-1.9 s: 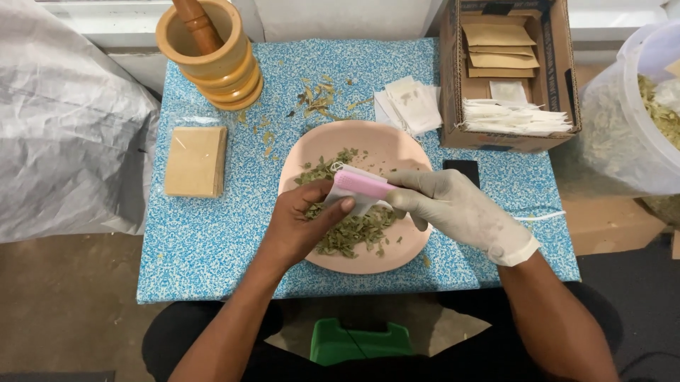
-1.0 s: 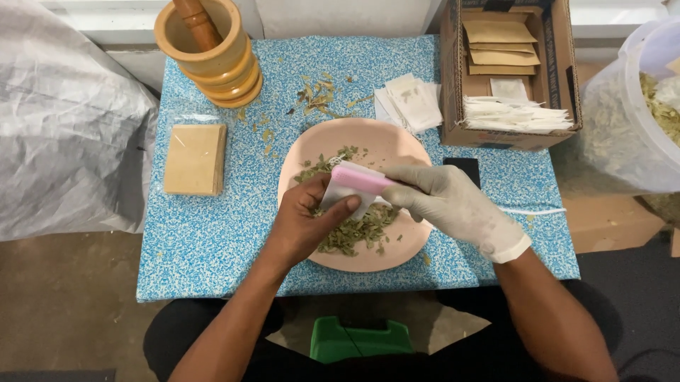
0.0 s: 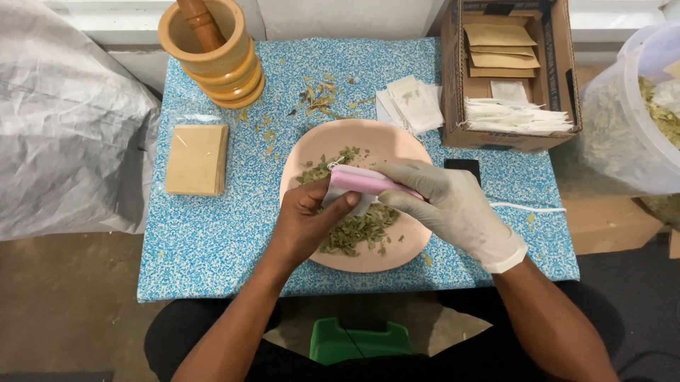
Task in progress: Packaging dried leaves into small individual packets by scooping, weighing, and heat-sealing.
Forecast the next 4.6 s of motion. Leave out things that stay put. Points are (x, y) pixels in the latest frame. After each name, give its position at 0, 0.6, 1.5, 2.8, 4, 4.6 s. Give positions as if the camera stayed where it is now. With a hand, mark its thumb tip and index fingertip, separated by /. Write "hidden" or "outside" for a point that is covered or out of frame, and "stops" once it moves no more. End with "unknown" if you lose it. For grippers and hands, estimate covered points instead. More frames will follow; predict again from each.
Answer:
pink heat-sealing iron: (384, 185) (415, 187) (532, 195) (536, 204) stops
white tea bag: (345, 195) (345, 180) (341, 173) (345, 192) (481, 97) (478, 111)
left hand: (359, 196)/(363, 190) (357, 192)/(355, 179) (346, 188)/(350, 178) (347, 207)/(355, 193) (316, 180)/(327, 167) (311, 172)/(327, 161)
right hand: (376, 196)/(377, 161) (407, 201)/(408, 162) (523, 205)/(540, 184) (346, 200)/(335, 186) (481, 92)/(474, 96) (460, 144)/(460, 112)

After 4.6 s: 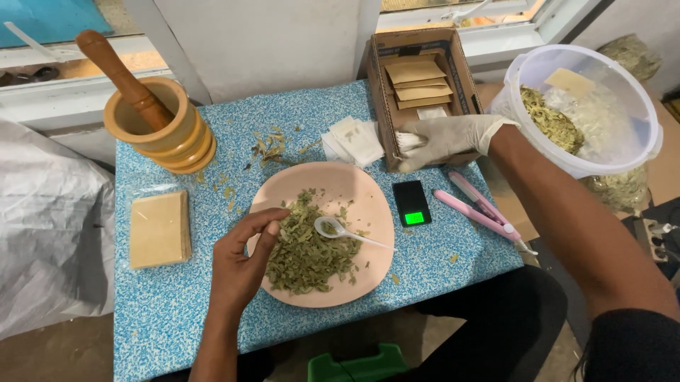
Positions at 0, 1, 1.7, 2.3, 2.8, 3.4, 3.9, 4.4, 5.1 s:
white tea bag: (358, 140) (358, 140) (356, 139) (331, 159) (311, 221) (311, 223) (314, 234) (318, 220) (316, 219)
left hand: (271, 223)/(285, 209) (269, 221)/(282, 209) (268, 226)/(280, 212) (281, 227)/(277, 202) (299, 237)/(301, 219) (292, 234)/(307, 228) (286, 227)/(304, 252) (300, 234)/(306, 229) (310, 247)/(299, 211)
right hand: (400, 170)/(396, 140) (373, 139)/(379, 130) (370, 155)/(374, 147) (344, 169)/(343, 168) (309, 207)/(319, 227) (335, 226)/(324, 205) (321, 229)/(324, 229) (328, 212)/(323, 219) (331, 206)/(326, 225)

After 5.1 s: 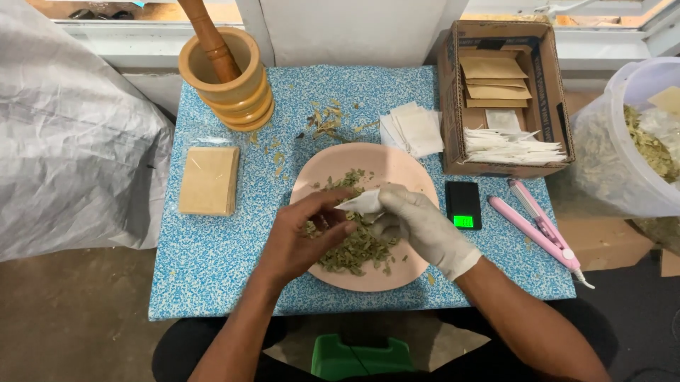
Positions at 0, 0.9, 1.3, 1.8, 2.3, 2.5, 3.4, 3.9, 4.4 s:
white tea bag: (362, 203) (359, 205) (352, 207) (353, 201) (352, 227) (356, 225) (325, 214) (335, 218) (344, 226)
left hand: (355, 230)/(350, 191) (354, 225)/(346, 204) (338, 214)/(339, 206) (336, 207)/(330, 193) (358, 231)/(360, 200) (364, 245)/(365, 204) (328, 230)/(340, 191) (331, 235)/(349, 196) (350, 244)/(356, 210)
right hand: (381, 192)/(371, 211) (375, 204)/(365, 224) (372, 199)/(357, 209) (372, 201)/(366, 200) (363, 226)/(351, 211) (361, 229)/(349, 218) (399, 237)/(413, 221) (428, 210)/(416, 204) (422, 216)/(409, 210)

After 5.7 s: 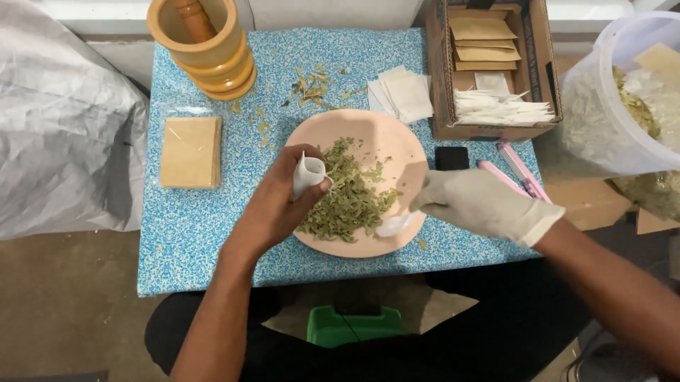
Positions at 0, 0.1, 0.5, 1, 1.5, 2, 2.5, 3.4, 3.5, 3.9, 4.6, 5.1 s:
white tea bag: (308, 175) (312, 176) (323, 184) (338, 195) (345, 200) (347, 202) (347, 199) (340, 194) stops
white plastic spoon: (403, 221) (389, 213) (379, 189) (404, 161) (392, 179) (384, 182) (381, 180) (390, 162) (395, 161) (378, 203) stops
left hand: (328, 188)/(319, 157) (329, 188)/(321, 159) (335, 200)/(331, 167) (346, 215)/(344, 181) (356, 215)/(351, 185) (360, 215)/(352, 185) (359, 212)/(350, 178) (358, 201)/(346, 184) (354, 201)/(343, 178) (354, 201)/(343, 175) (356, 209)/(351, 183) (357, 203)/(352, 182)
right hand: (418, 203)/(417, 213) (409, 200)/(409, 206) (392, 185)/(395, 185) (432, 155)/(420, 154) (420, 176)/(402, 164) (404, 186)/(398, 166) (440, 170)/(432, 181) (418, 174)/(417, 158) (421, 171)/(421, 162) (391, 207)/(403, 204) (354, 171)/(356, 162) (369, 154)/(362, 151)

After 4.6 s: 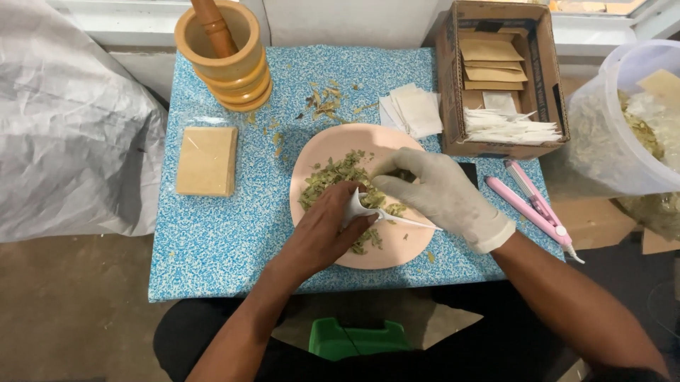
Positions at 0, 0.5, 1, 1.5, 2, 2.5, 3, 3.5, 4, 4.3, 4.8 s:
white tea bag: (357, 208) (355, 205) (350, 202) (341, 192) (338, 191) (335, 191) (337, 190) (354, 204) (356, 205) (355, 204) (351, 203)
white plastic spoon: (395, 219) (395, 219) (395, 219) (395, 219) (386, 211) (395, 179) (400, 180) (419, 165) (389, 175) (383, 180) (410, 156)
left hand: (369, 219)/(364, 194) (370, 213)/(366, 193) (365, 214)/(355, 186) (357, 203)/(346, 179) (352, 195)/(339, 171) (349, 191)/(336, 170) (353, 196)/(338, 172) (370, 212)/(361, 188) (370, 213)/(358, 192) (369, 213)/(360, 190) (365, 210)/(358, 186)
right hand: (369, 182)/(371, 173) (384, 167)/(377, 163) (350, 104)/(351, 97) (392, 187)/(392, 182) (400, 211)/(411, 214) (415, 175)/(422, 185) (419, 180)/(414, 178) (452, 160)/(434, 153) (472, 145)/(437, 161) (471, 149)/(445, 179) (450, 141)/(440, 142)

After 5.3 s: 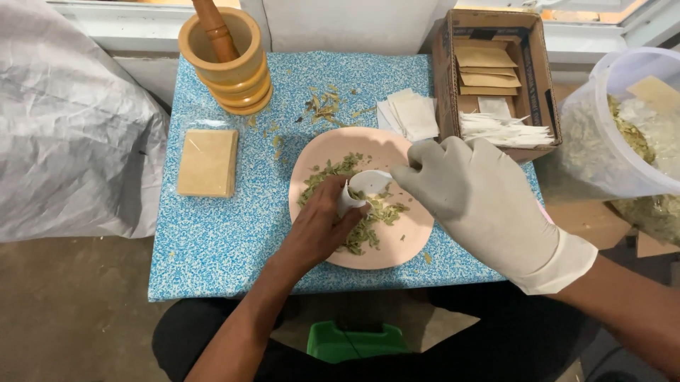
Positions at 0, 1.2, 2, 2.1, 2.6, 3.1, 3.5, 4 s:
white tea bag: (351, 199) (341, 188) (371, 184) (372, 185) (374, 190) (377, 188) (425, 160) (478, 168)
white plastic spoon: (377, 180) (387, 204) stops
left hand: (365, 211)/(354, 184) (357, 191)/(348, 170) (355, 192)/(364, 169) (356, 188)/(365, 169) (359, 182)/(361, 173) (360, 182)/(362, 174) (346, 176)/(352, 154) (316, 164)/(320, 149)
right hand: (456, 174)/(436, 189) (388, 208)/(390, 186) (382, 185)/(382, 177) (387, 184)/(384, 176) (387, 184)/(382, 175) (388, 184)/(384, 174) (449, 158)/(448, 147) (498, 170)/(497, 171)

